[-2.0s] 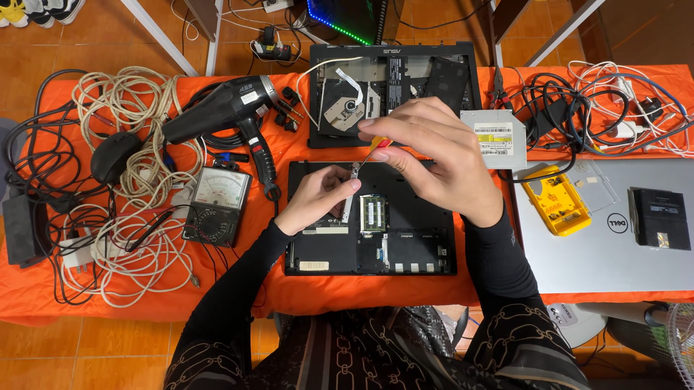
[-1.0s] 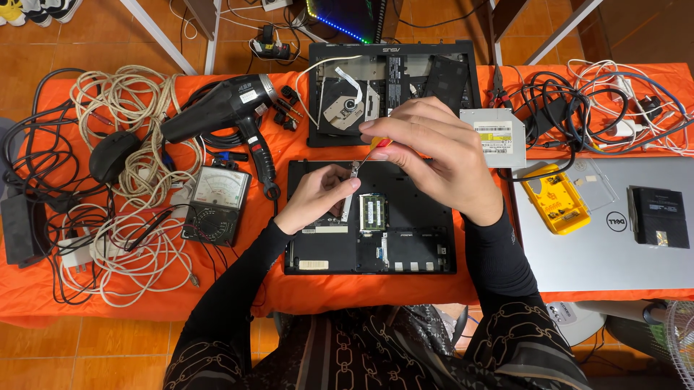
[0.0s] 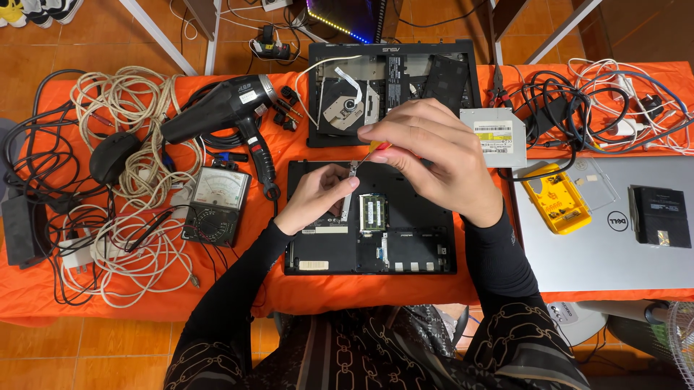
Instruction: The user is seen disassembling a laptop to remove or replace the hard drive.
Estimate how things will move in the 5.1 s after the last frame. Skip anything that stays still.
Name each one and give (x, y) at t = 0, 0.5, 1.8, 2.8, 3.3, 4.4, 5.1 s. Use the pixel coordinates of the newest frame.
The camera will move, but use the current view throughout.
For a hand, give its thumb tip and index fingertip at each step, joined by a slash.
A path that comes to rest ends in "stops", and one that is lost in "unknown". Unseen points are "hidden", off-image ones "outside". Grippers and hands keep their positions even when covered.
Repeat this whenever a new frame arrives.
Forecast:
yellow and red screwdriver: (373, 147) (375, 148) (365, 140) (362, 139) (366, 133) (479, 92) (487, 90)
silver laptop drive in metal caddy: (349, 194) (349, 194) (331, 169) (327, 168) (327, 168) (299, 156) (300, 155)
left hand: (354, 181)/(353, 180) (355, 182)/(354, 181) (333, 161)/(320, 151) (327, 158)/(320, 150) (325, 158)/(321, 152) (273, 144)/(305, 133) (273, 142)/(310, 134)
right hand: (373, 158)/(370, 133) (373, 158)/(374, 135) (377, 142)/(368, 126) (367, 149)/(366, 128) (371, 140)/(370, 119) (427, 99)/(512, 37) (436, 91)/(527, 30)

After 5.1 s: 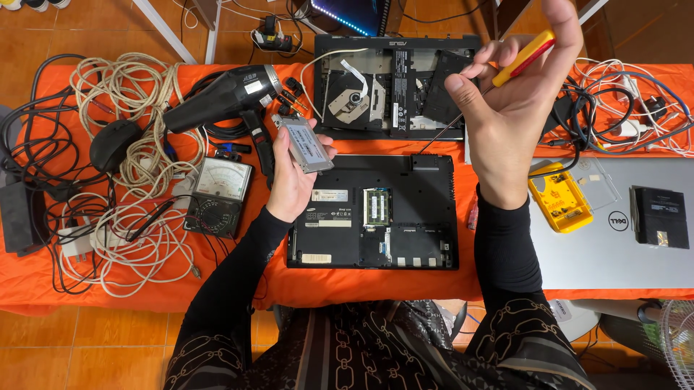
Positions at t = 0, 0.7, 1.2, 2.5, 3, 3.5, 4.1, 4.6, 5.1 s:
yellow and red screwdriver: (499, 80) (499, 80) (500, 75) (480, 82) (484, 82) (484, 83) (474, 83) (355, 151) (343, 151)
silver laptop drive in metal caddy: (304, 144) (305, 144) (305, 144) (307, 144) (307, 145) (307, 145) (309, 141) (317, 144) (332, 160)
left hand: (278, 130)/(314, 123) (277, 130)/(316, 124) (277, 129)/(316, 124) (282, 130)/(315, 123) (282, 130)/(315, 124) (283, 131)/(315, 124) (285, 131)/(313, 123) (298, 141)/(316, 125) (317, 151)/(346, 151)
right hand: (447, 81)/(544, 19) (455, 78)/(539, 22) (471, 59)/(526, 17) (449, 80)/(492, 32) (455, 83)/(506, 33) (470, 92)/(510, 47) (450, 95)/(484, 52) (339, 186)/(341, 136) (335, 208)/(331, 118)

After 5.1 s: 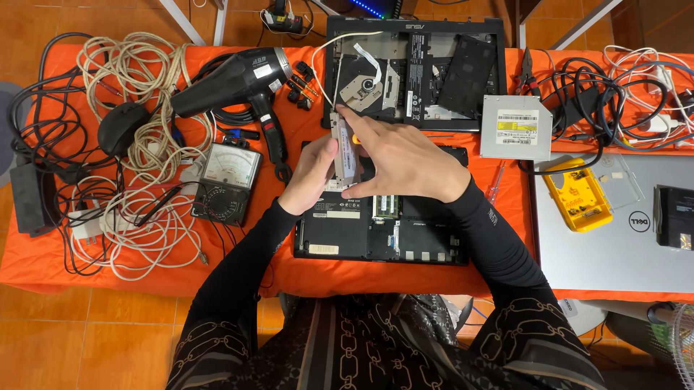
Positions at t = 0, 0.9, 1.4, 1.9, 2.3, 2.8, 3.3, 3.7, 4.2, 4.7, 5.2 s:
yellow and red screwdriver: (356, 140) (360, 132) (360, 132) (369, 125) (420, 100) (620, 54) (673, 175) outside (668, 236) (667, 230) (679, 221)
silver laptop drive in metal caddy: (344, 149) (345, 146) (344, 146) (339, 140) (338, 140) (338, 140) (333, 128) (334, 133) (335, 136) stops
left hand: (329, 139)/(359, 140) (330, 150)/(359, 136) (327, 142)/(357, 134) (327, 130)/(349, 125) (332, 128)/(346, 124) (331, 126)/(345, 123) (326, 118)/(341, 112) (327, 122)/(340, 116) (332, 124)/(343, 119) (336, 125)/(346, 120) (336, 127)/(348, 123)
right hand: (345, 200)/(345, 105) (355, 191)/(346, 106) (354, 192)/(345, 108) (360, 166)/(362, 91) (404, 117)/(401, 88) (639, 56)/(633, 55) outside outside outside/(687, 244) outside/(687, 234) outside

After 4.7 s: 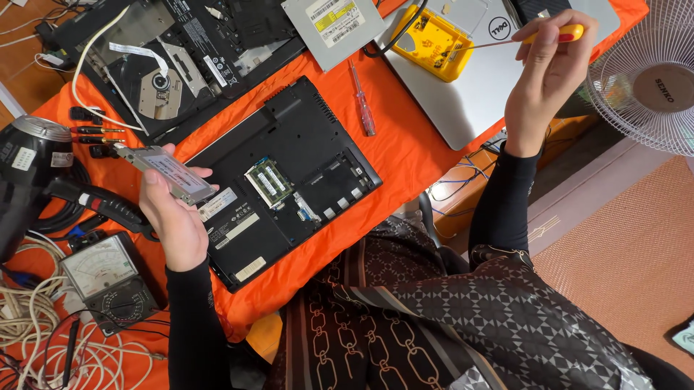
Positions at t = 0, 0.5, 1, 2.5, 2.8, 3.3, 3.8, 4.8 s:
yellow and red screwdriver: (528, 39) (533, 24) hidden (219, 13) (223, 21) (202, 63) (198, 65) (191, 60)
silver laptop drive in metal caddy: (168, 173) (170, 171) (172, 175) (186, 174) (188, 174) (182, 173) stops
left hand: (146, 173)/(170, 145) (150, 173)/(173, 147) (152, 173)/(174, 149) (173, 175)/(162, 156) (172, 174)/(167, 156) (163, 172)/(166, 155) (156, 169)/(169, 155) (156, 167)/(169, 153)
right hand: (552, 27)/(547, 31) (564, 8)/(555, 14) unknown

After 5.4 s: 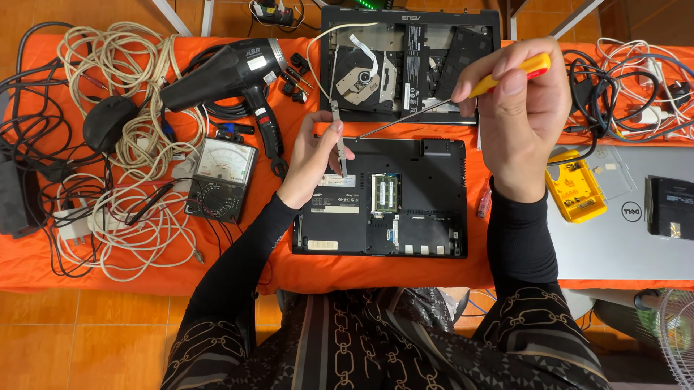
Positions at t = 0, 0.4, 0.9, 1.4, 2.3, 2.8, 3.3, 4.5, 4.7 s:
yellow and red screwdriver: (477, 90) (473, 93) (451, 102) (445, 101) (447, 105) (449, 106) (447, 107) (437, 111) (453, 106)
right hand: (516, 75)/(503, 80) (514, 80)/(503, 83) (485, 90)/(480, 92) (474, 91)/(473, 94) (475, 99)/(477, 99) (476, 99)/(477, 99) (474, 99)/(475, 99) (459, 102)/(462, 102) (480, 97)/(475, 97)

